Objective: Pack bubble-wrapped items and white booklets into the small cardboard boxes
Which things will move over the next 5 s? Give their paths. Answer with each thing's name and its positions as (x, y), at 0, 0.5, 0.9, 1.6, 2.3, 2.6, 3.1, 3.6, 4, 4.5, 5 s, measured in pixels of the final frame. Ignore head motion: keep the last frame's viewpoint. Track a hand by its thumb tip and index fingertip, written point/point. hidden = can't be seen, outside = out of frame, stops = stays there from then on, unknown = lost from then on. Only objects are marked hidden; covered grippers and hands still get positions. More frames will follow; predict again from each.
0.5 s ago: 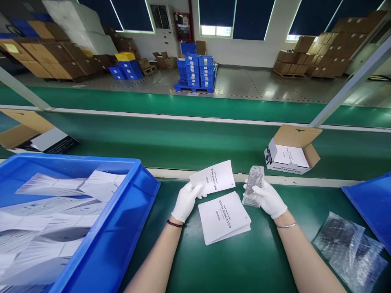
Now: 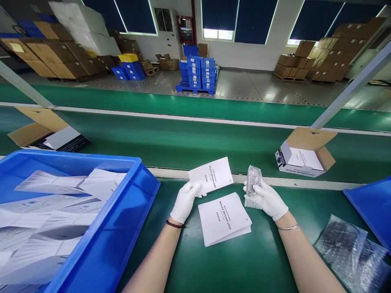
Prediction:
white booklet: (211, 176) (207, 172) (204, 170) (204, 170) (203, 168) (204, 168) (204, 168) (204, 167) (205, 168) (214, 176) (212, 177)
bubble-wrapped item: (254, 186) (253, 187) (253, 187) (252, 188) (252, 188) (251, 187) (250, 187) (250, 187) (251, 187) (253, 172) (164, 145)
right hand: (254, 185)/(249, 179) (253, 185)/(248, 178) (253, 185)/(248, 179) (253, 188)/(248, 180) (252, 187)/(248, 179) (251, 187)/(247, 179) (250, 186)/(247, 179) (250, 186)/(247, 179) (250, 185)/(247, 179) (253, 169)/(252, 159) (169, 144)/(164, 140)

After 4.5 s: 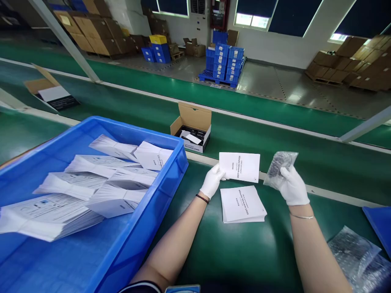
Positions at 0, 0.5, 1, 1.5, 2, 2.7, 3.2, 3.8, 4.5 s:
white booklet: (239, 167) (237, 167) (239, 168) (228, 130) (262, 152) stops
white booklet: (243, 203) (243, 203) (243, 203) (243, 203) (243, 203) (255, 198) (234, 173) (219, 156) (224, 158)
bubble-wrapped item: (280, 169) (197, 131) (208, 138) (208, 138) hidden hidden hidden hidden hidden
bubble-wrapped item: (353, 252) (353, 252) (353, 252) (353, 252) (353, 252) (353, 252) (353, 252) (331, 221) (286, 194)
left hand: (227, 171)/(229, 165) (228, 170)/(230, 163) (225, 168)/(226, 160) (222, 164)/(226, 163) (225, 167)/(228, 163) (229, 171)/(233, 167) (230, 172)/(220, 157) (212, 162)/(214, 155) (218, 165)/(222, 161)
right hand: (280, 167)/(279, 158) (202, 131)/(197, 127) (217, 157)/(215, 150) (233, 143)/(227, 136) (248, 195)/(257, 176) (276, 211)/(264, 201) (272, 202)/(274, 190) (331, 228)/(339, 234) (284, 189)/(275, 185)

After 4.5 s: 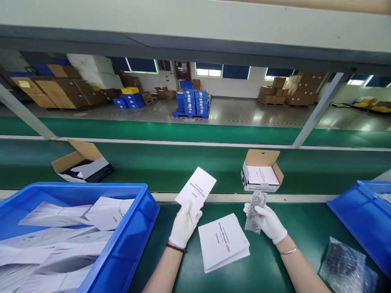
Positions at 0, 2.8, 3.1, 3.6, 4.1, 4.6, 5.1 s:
white booklet: (196, 190) hidden (197, 207) (191, 211) (194, 208) (179, 182) (186, 174)
bubble-wrapped item: (256, 212) (258, 204) (198, 177) (156, 162) (169, 174) (169, 176) hidden
right hand: (254, 207)/(249, 204) (260, 199)/(260, 189) (206, 175)/(203, 168) (156, 158)/(156, 156) (175, 173)/(174, 171) (189, 187)/(180, 182) (193, 184)/(195, 175)

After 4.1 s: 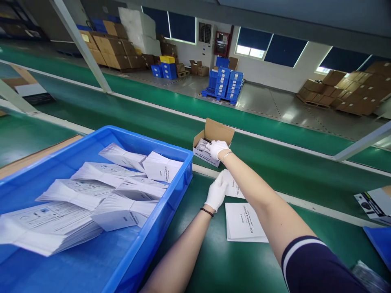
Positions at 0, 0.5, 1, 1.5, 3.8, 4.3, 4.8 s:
white booklet: (235, 186) (232, 158) (230, 154) (376, 187) stops
white booklet: (244, 221) (244, 221) (244, 221) (252, 224) hidden hidden (239, 180)
bubble-wrapped item: (373, 291) (373, 291) (373, 291) (373, 291) (319, 220) (310, 219) (303, 217)
left hand: (226, 182)/(225, 170) (214, 171)/(222, 169) (218, 173)/(224, 171) (222, 175)/(227, 173) unknown
right hand: (211, 150)/(209, 147) (227, 166)/(220, 158) (227, 165)/(229, 157) (271, 227)/(273, 211) (303, 211)/(303, 208) (298, 207)/(288, 204) (295, 211)/(285, 204)

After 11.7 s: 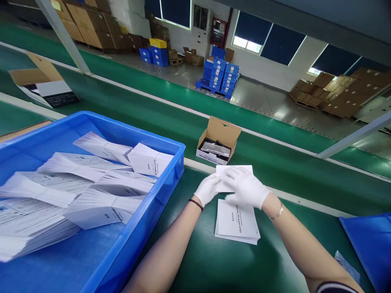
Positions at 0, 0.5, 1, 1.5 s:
white booklet: (233, 177) (228, 149) (239, 155) (239, 155)
white booklet: (237, 220) (237, 220) (237, 220) (250, 218)
right hand: (227, 188)/(221, 178) (220, 158)/(222, 148) (250, 223)/(261, 202) (262, 241)/(254, 222)

